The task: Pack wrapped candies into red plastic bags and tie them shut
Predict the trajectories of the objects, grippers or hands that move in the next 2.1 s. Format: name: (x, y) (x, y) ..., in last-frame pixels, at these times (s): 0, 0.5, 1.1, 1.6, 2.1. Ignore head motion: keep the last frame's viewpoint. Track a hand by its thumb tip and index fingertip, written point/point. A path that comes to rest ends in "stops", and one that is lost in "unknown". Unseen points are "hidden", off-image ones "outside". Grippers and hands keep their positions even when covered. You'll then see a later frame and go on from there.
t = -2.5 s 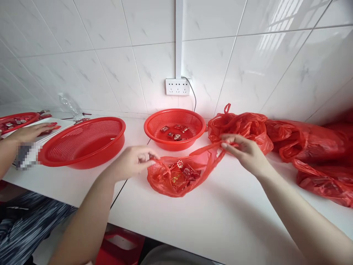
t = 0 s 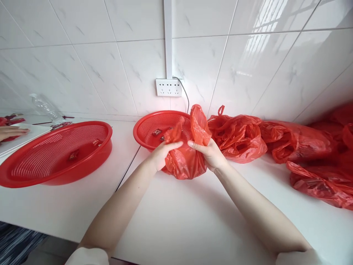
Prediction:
red plastic bag of wrapped candies: (185, 155) (179, 164) (174, 181) (178, 174) (187, 173)
left hand: (183, 143)/(186, 141) (179, 139)/(185, 145) (179, 140)/(188, 166) (187, 156)/(193, 152) (183, 161)/(183, 160)
right hand: (191, 142)/(189, 135) (191, 142)/(186, 144) (204, 153)/(200, 149) (199, 155)/(196, 156) (188, 163)/(178, 147)

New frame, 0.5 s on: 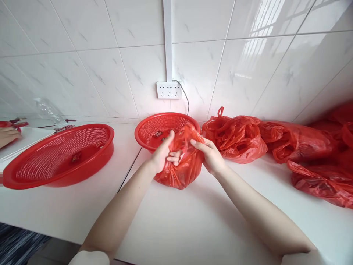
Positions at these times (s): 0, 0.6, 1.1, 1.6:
red plastic bag of wrapped candies: (180, 164) (176, 181) (180, 174) (188, 172)
left hand: (179, 140)/(185, 146) (180, 141)/(189, 166) (188, 156)/(194, 152) (184, 161)/(184, 159)
right hand: (191, 142)/(187, 145) (204, 152)/(200, 149) (199, 154)/(197, 156) (189, 163)/(179, 148)

